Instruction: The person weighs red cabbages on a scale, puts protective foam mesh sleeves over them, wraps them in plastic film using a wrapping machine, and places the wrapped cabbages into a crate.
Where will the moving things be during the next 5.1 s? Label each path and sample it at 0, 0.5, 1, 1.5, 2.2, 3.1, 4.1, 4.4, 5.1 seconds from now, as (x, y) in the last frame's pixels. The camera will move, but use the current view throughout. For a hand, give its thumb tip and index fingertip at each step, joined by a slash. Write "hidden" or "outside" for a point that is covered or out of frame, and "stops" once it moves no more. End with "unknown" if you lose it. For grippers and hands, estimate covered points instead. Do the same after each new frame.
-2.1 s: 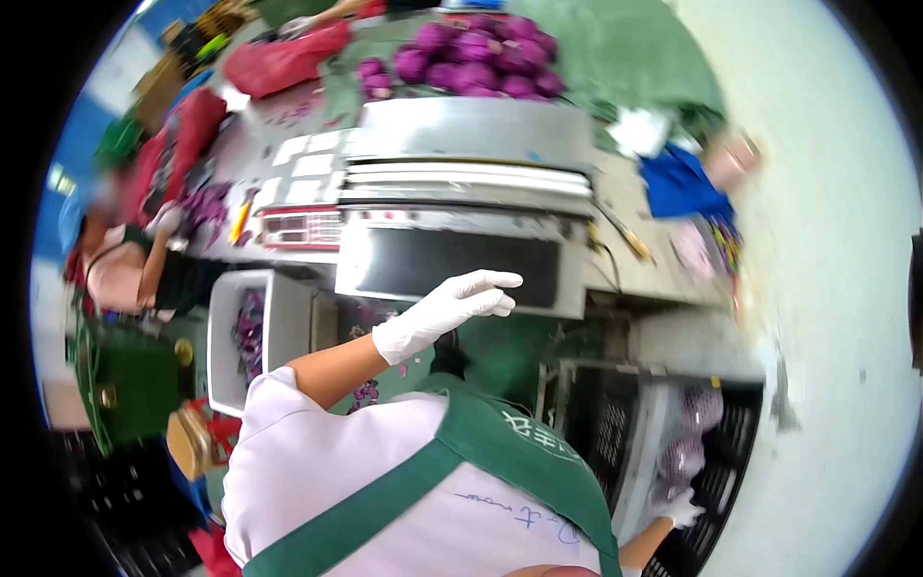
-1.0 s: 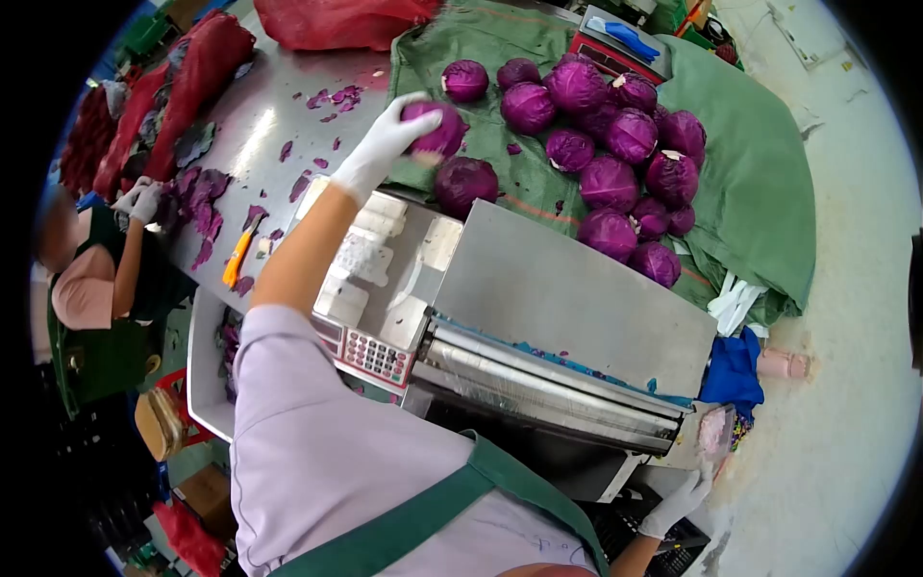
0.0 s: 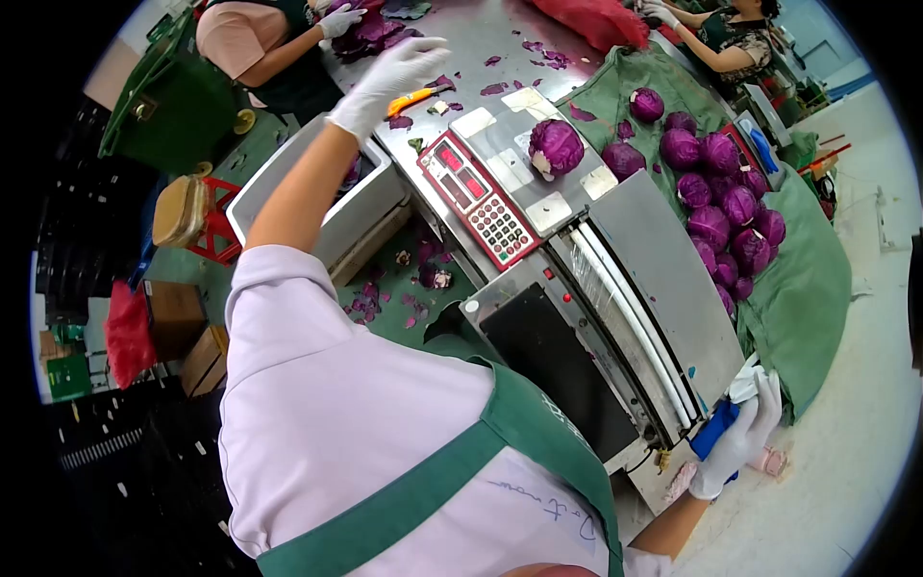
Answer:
medium red cabbage: (555, 147) (592, 141) (698, 285) (695, 285) (693, 280) (694, 284) (705, 424) stops
dark red cabbage: (681, 123) (681, 123) (681, 123) (681, 129) (553, 142) (533, 145) stops
white foam mesh sleeve: hidden hidden hidden hidden hidden hidden hidden (755, 378) (676, 361)
left hand: (446, 52)/(446, 43) (593, 131)/(587, 122) (697, 112)/(692, 97) (695, 124)/(680, 109) (561, 150)/(579, 115) (525, 118)/(534, 65) (519, 121)/(521, 81) (538, 147)/(535, 110) (687, 344)/(687, 324)
right hand: (756, 398)/(763, 378) (613, 143)/(650, 132) (700, 283)/(717, 269) (694, 281)/(719, 273) (698, 275)/(715, 267) (701, 272)/(716, 268) (706, 415)/(717, 412) (752, 373)/(754, 364) (676, 373)/(681, 366)

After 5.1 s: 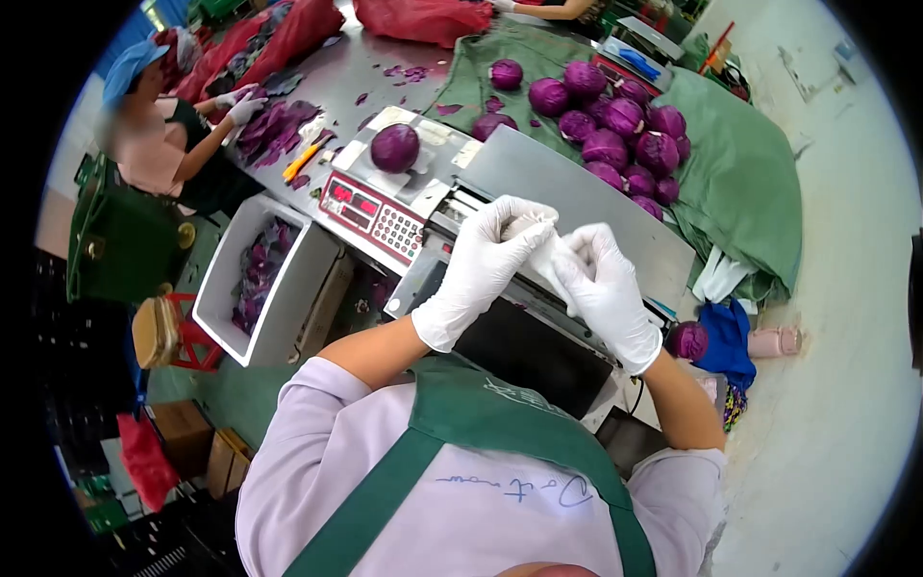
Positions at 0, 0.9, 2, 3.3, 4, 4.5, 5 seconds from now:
dark red cabbage: (395, 147) (395, 147) (401, 303) (598, 221) (598, 221) (602, 219) (533, 343)
white foam mesh sleeve: (545, 250) (401, 223) (394, 287) (599, 219) (599, 219) (600, 223) (533, 346)
clear plastic film: hidden hidden hidden hidden (576, 259) (593, 231) (527, 319)
left hand: (548, 230)/(548, 214) (370, 218)/(373, 225) (354, 202)/(364, 206) (573, 182)/(577, 165) (502, 198)/(512, 205) (597, 231)/(599, 194) (525, 321)/(527, 362)
right hand: (557, 264)/(566, 258) (409, 164)/(413, 175) (436, 237)/(432, 236) (649, 239)/(654, 225) (654, 308)/(659, 313) (602, 255)/(618, 219) (549, 366)/(535, 352)

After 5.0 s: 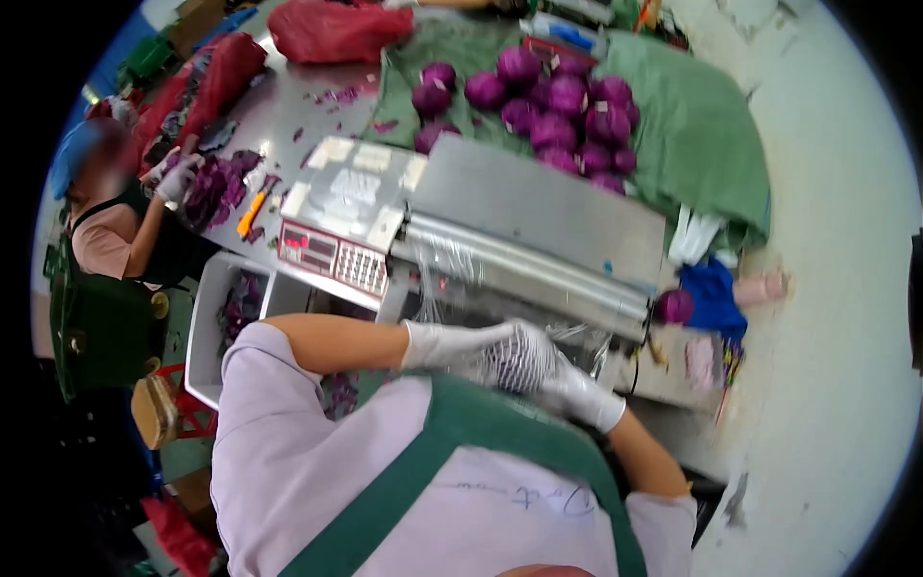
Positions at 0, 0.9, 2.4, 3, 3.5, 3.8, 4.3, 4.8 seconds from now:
dark red cabbage: (519, 356) (503, 413) (492, 509) outside (611, 575) hidden hidden hidden
white foam mesh sleeve: (519, 356) (503, 412) (483, 496) outside (608, 572) hidden hidden hidden
clear plastic film: (508, 332) (503, 413) (485, 495) outside (609, 573) hidden hidden hidden
left hand: (506, 334)/(518, 373) (467, 396)/(469, 400) (514, 455)/(519, 471) (635, 540)/(625, 521) (669, 552)/(675, 541) (650, 533)/(665, 518) (450, 323)/(476, 297) (491, 225)/(512, 203)
right hand: (540, 374)/(523, 361) (523, 427)/(523, 426) (544, 492)/(534, 479) outside outside/(617, 574) outside (683, 385)/(692, 371) (651, 176)/(654, 160)

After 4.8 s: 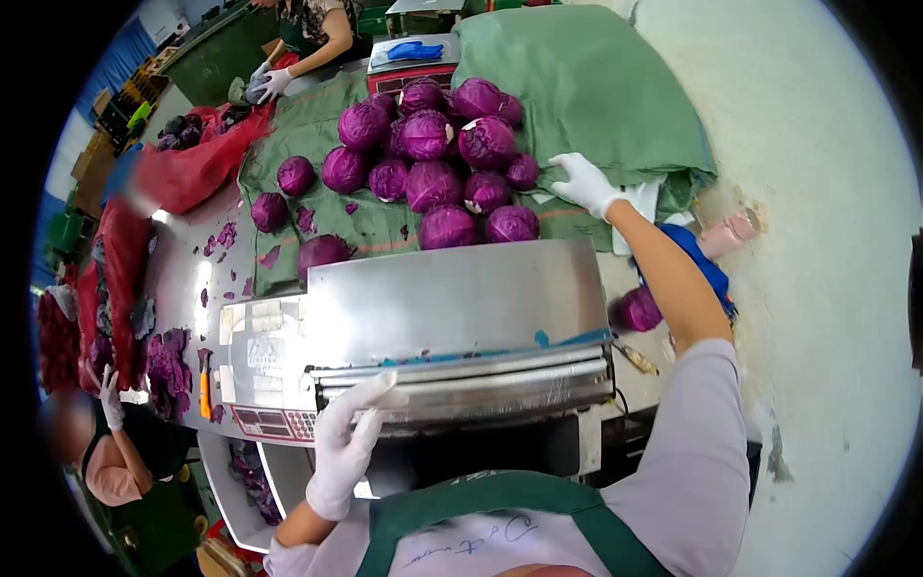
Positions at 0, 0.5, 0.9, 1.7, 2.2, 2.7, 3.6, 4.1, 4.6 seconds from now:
medium red cabbage: (639, 309) (639, 309) (639, 309) (658, 281) (232, 338) (269, 349) (272, 366) stops
small red cabbage: (522, 172) (546, 160) (414, 386) (245, 368) (232, 383) (224, 389) (202, 384) (231, 395) (231, 397)
left hand: (375, 415)/(384, 380) (370, 387)/(355, 342) (423, 399)/(366, 319) (226, 370)/(200, 352) (227, 381)/(189, 356) (229, 381)/(190, 343) (219, 385)/(192, 357) (240, 392)/(207, 354) (221, 406)/(181, 372)
right hand: (556, 186)/(553, 163) (541, 178)/(548, 145) (585, 354)/(586, 274) (673, 258)/(654, 255) (223, 291)/(245, 279) (248, 334)/(275, 302) (244, 331)/(255, 291) (273, 390)/(250, 338) (280, 394)/(234, 334)

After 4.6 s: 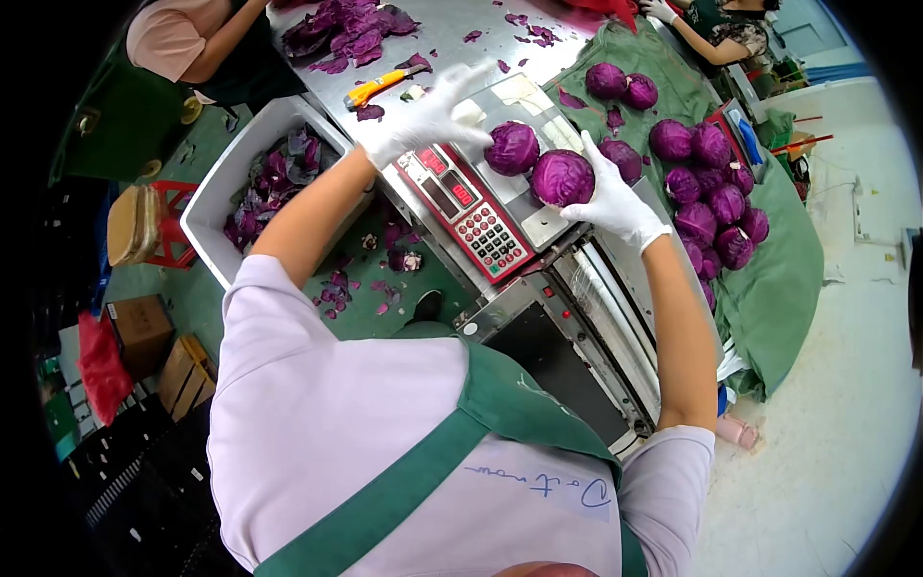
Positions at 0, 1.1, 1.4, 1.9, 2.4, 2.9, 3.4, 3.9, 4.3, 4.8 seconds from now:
medium red cabbage: (562, 179) (693, 342) (694, 344) (694, 344) (694, 344) (694, 344) (694, 344) (694, 344) (694, 344) (666, 416)
small red cabbage: (511, 149) (695, 333) (693, 336) (698, 329) (681, 322) (681, 322) (681, 322) (681, 322) (681, 322) (648, 374)
white foam mesh sleeve: hidden (759, 402) (753, 384) (777, 348) (719, 446) (655, 488) (657, 475) (706, 380) (695, 331) (685, 421)
left hand: (483, 137)/(495, 67) (681, 354)/(729, 329) (683, 366)/(721, 346) (708, 356)/(729, 342) (680, 423)/(673, 420) (679, 415)/(685, 397) (665, 420)/(661, 414) (683, 309)/(676, 319) (675, 268)/(658, 283) (655, 334)/(661, 357)
right hand: (564, 213)/(586, 133) (689, 368)/(726, 331) (733, 355)/(731, 352) (764, 356)/(765, 356) (724, 436)/(722, 431) (685, 435)/(671, 420) (682, 429)/(680, 423) (722, 385)/(713, 385) (719, 337)/(705, 337) (710, 414)/(682, 404)

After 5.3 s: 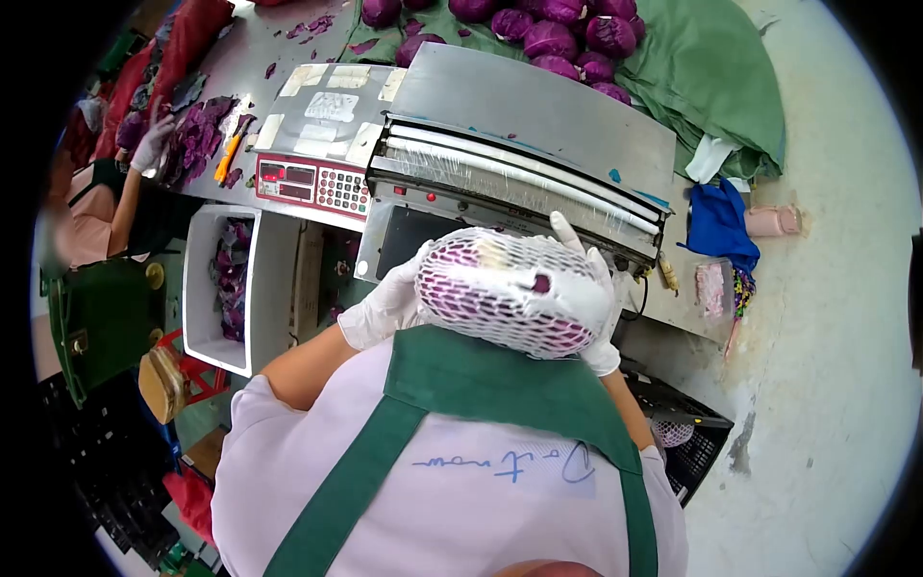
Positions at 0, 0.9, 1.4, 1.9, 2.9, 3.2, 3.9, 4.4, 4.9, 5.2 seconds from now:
medium red cabbage: (548, 300) (572, 126) (588, 132) (587, 125) (573, 133) (570, 130) (569, 128) (569, 128) (569, 128) (582, 112)
small red cabbage: (459, 284) (525, 107) (531, 109) (534, 105) (519, 117) (517, 118) (500, 108) (500, 108) (500, 108) (510, 96)
white foam mesh sleeve: (508, 291) (549, 120) (569, 105) (572, 112) (548, 120) (550, 123) (538, 120) (538, 120) (538, 120) (546, 103)
clear plastic film: hidden hidden hidden hidden hidden hidden (514, 172) (529, 180) (531, 89) (543, 103)
left hand: (426, 243)/(469, 247) (505, 80)/(497, 82) (560, 43)/(556, 48) (558, 82)/(549, 66) (525, 87)/(515, 76) (529, 72)/(534, 79) (489, 130)/(510, 77) (425, 148)/(462, 144) (444, 78)/(494, 60) (504, 119)/(508, 61)
right hand: (600, 249)/(553, 222) (615, 115)/(611, 113) (591, 72)/(592, 84) (620, 83)/(606, 75) (588, 74)/(585, 79) (599, 97)/(582, 87) (615, 124)/(617, 93) (610, 215)/(602, 206) (628, 119)/(603, 84) (581, 153)/(602, 86)

